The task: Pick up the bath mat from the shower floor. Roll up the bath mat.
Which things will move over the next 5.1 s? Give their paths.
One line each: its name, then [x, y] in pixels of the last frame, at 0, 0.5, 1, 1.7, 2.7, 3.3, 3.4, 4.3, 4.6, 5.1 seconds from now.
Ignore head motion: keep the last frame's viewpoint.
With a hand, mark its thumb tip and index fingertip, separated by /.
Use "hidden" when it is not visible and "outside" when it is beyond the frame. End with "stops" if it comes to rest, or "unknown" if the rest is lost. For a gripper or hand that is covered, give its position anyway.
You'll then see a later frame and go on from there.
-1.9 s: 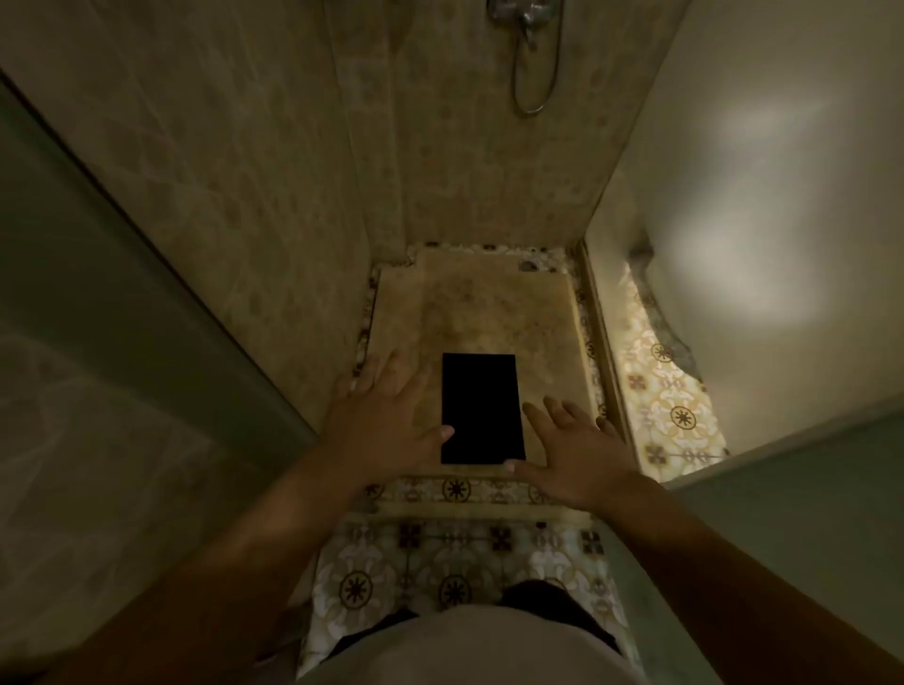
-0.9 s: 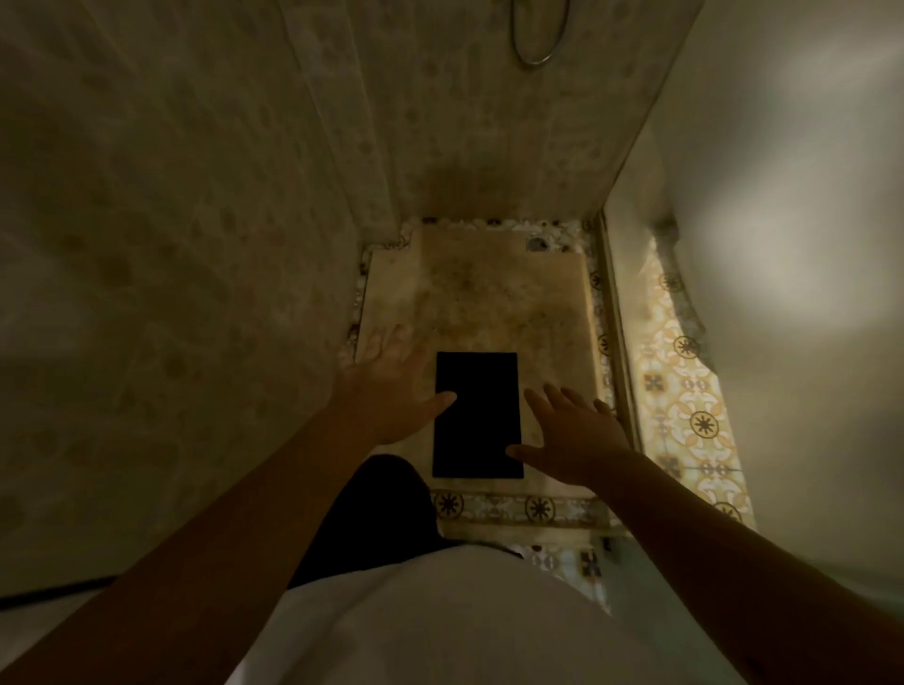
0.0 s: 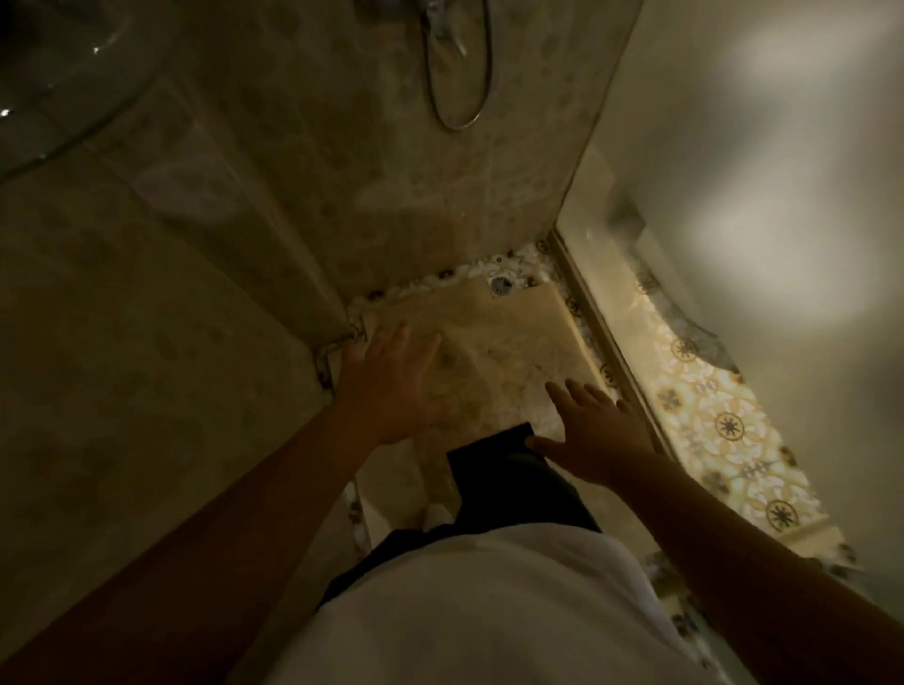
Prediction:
black rubber bath mat: [501, 473] [501, 473] [501, 473] [501, 473] [501, 473] [501, 473] [501, 473] [511, 533] stops
left hand: [459, 390]/[433, 331] [502, 240]/[503, 188] [636, 207]/[670, 180] [604, 258]/[661, 298] [552, 335]/[579, 386] [506, 419]/[523, 450] [502, 422]/[518, 448] [512, 435]/[510, 443] stops
right hand: [526, 437]/[549, 375] [546, 290]/[580, 266] [623, 258]/[668, 270] [557, 288]/[577, 348] [492, 355]/[488, 402] [488, 418]/[484, 446] [482, 426]/[483, 452] [481, 452]/[481, 457] [480, 456]/[478, 460] [481, 461]/[474, 461]

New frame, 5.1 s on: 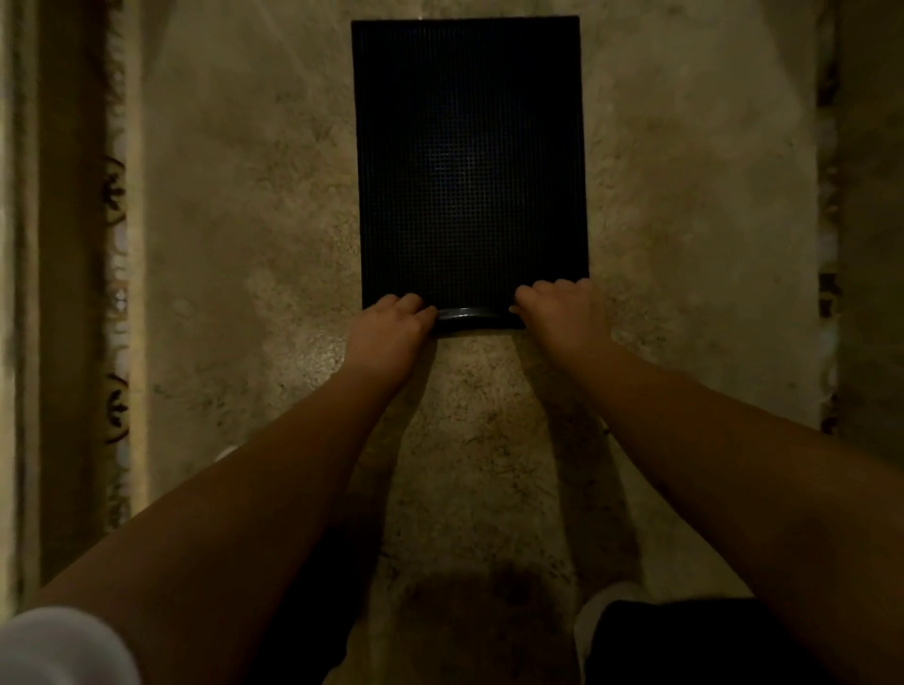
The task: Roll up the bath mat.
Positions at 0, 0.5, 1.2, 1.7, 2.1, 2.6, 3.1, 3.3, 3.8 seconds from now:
black rubber bath mat: [470, 174] [471, 173] [470, 169] [471, 165] [471, 162] [472, 198] [470, 191] stops
left hand: [413, 330]/[425, 310] [416, 331]/[426, 307] [424, 307]/[429, 282] [416, 294]/[418, 288] [415, 302]/[423, 275] [423, 327]/[421, 299] [427, 313]/[422, 294] [427, 306]/[414, 296] [429, 316]/[421, 277]
right hand: [517, 309]/[533, 314] [549, 326]/[530, 294] [534, 301]/[529, 284] [550, 304]/[540, 276] [556, 299]/[537, 265] [549, 317]/[543, 300] [543, 300]/[539, 279] [555, 307]/[548, 288] [546, 296]/[539, 257]

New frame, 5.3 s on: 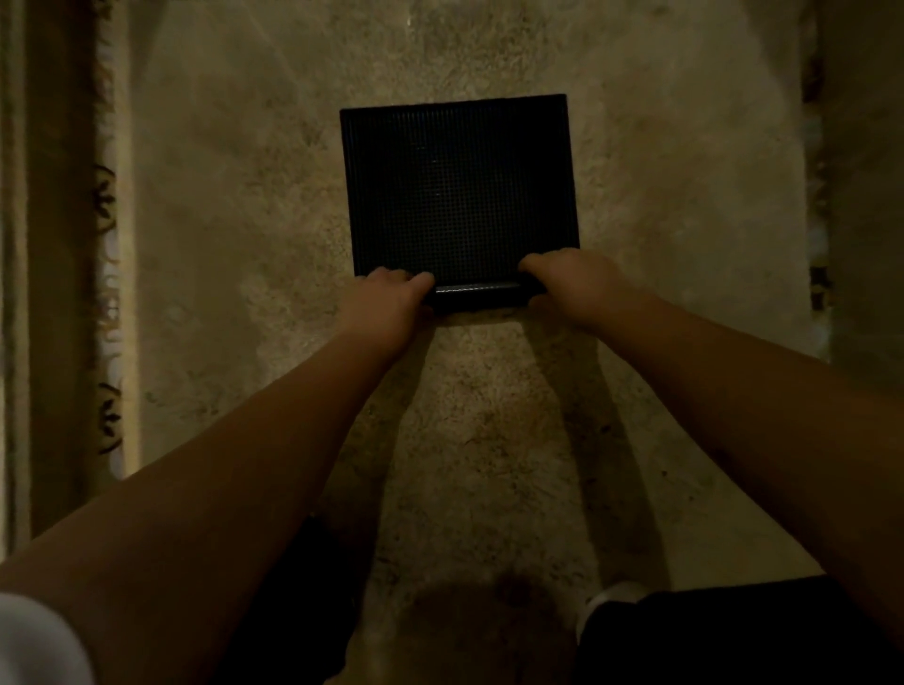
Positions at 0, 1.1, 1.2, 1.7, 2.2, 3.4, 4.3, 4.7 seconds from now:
black rubber bath mat: [460, 205] [458, 196] [465, 211] [467, 237] [466, 228] [467, 214] [466, 248] [471, 239]
left hand: [424, 307]/[422, 286] [421, 285]/[425, 250] [422, 297]/[427, 262] [425, 314]/[425, 277] [435, 294]/[422, 264] [423, 262]/[425, 229] [433, 271]/[422, 222] [429, 258]/[426, 234]
right hand: [537, 298]/[528, 274] [528, 278]/[535, 261] [528, 293]/[537, 276] [537, 328]/[535, 287] [533, 294]/[527, 251] [536, 270]/[532, 219] [529, 285]/[540, 242] [524, 266]/[529, 217]

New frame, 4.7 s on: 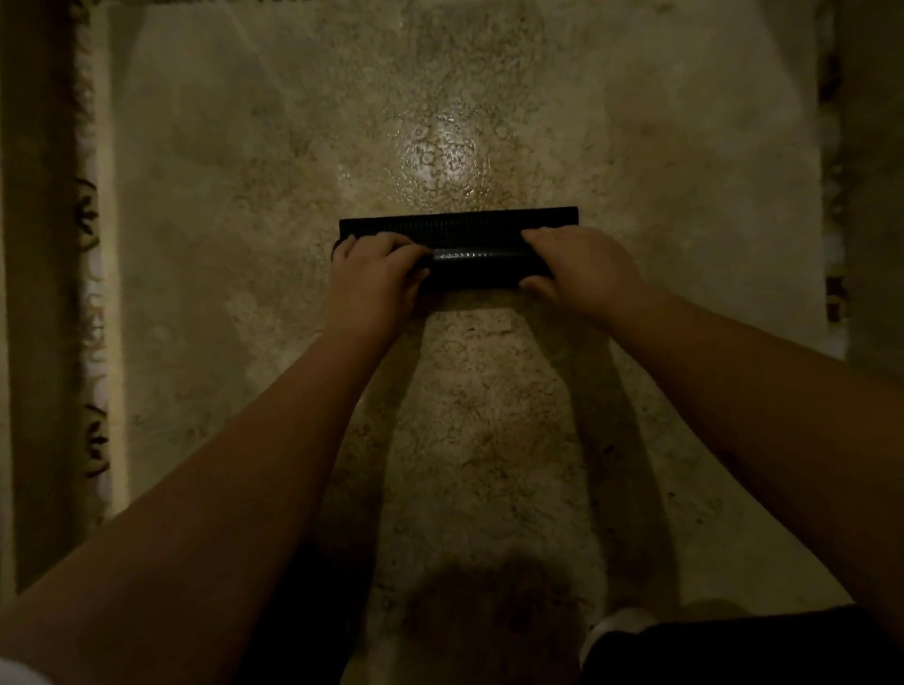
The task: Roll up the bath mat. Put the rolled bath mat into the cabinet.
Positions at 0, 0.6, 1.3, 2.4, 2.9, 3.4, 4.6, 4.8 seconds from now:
black rubber bath mat: [466, 254] [477, 236] [474, 221] [429, 208] [388, 17] hidden hidden hidden
left hand: [422, 276]/[419, 250] [413, 260]/[410, 215] [382, 247]/[385, 190] [288, 201]/[291, 159] outside unknown
right hand: [522, 282]/[527, 230] [543, 263]/[541, 214] [576, 246]/[567, 197] [567, 225]/[563, 176] [603, 40]/outside unknown

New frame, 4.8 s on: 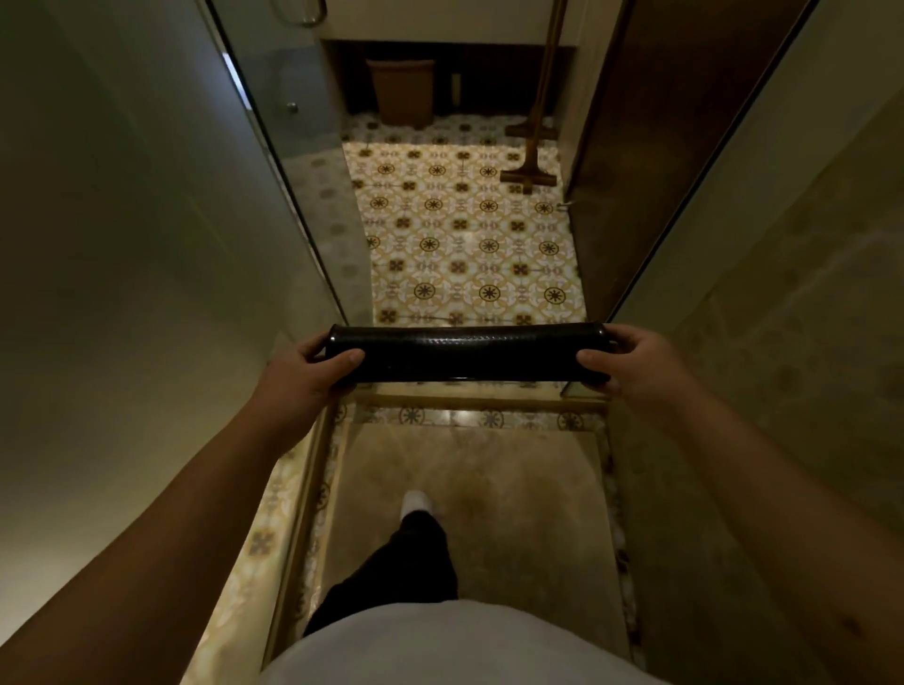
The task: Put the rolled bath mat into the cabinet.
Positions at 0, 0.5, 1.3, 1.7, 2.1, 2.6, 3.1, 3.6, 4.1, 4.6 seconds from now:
black rubber bath mat: [470, 353] [445, 207] [456, 57] [422, 44] [405, 30] [368, 3] outside outside outside outside
left hand: [357, 355]/[356, 333] [362, 199]/[362, 185] [398, 59]/[398, 49] [373, 41]/[369, 42] [363, 30]/[357, 32] [334, 6]/[326, 14] [279, 4]/[268, 13] outside/[221, 10] outside/[173, 4] outside
right hand: [579, 359]/[583, 330] [526, 218]/[533, 201] [510, 56]/[511, 50] [468, 40]/[468, 35] [444, 21]/[443, 22] outside outside outside outside outside

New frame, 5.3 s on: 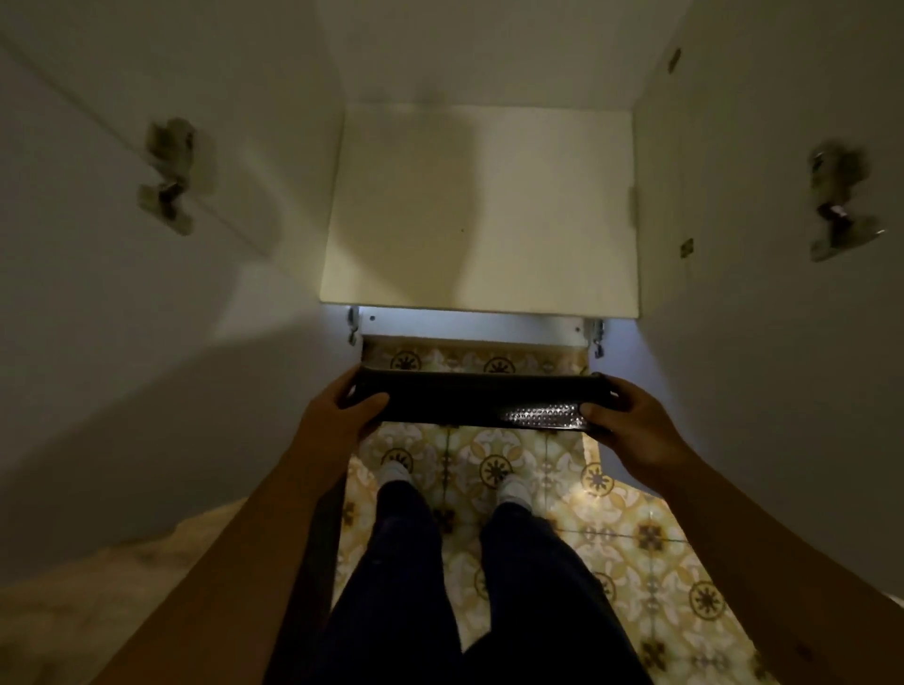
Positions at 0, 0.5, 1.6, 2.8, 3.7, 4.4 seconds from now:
black rubber bath mat: [483, 400] [451, 354] [405, 320] [375, 298] [376, 298] [383, 305]
left hand: [384, 400]/[375, 367] [399, 358]/[393, 341] [384, 342]/[372, 336] [376, 329]/[365, 335] [373, 321]/[374, 326] [442, 343]/[422, 306]
right hand: [581, 411]/[590, 378] [511, 358]/[515, 344] [398, 318]/[415, 310] [379, 306]/[398, 286] [381, 320]/[391, 296] [450, 350]/[471, 311]

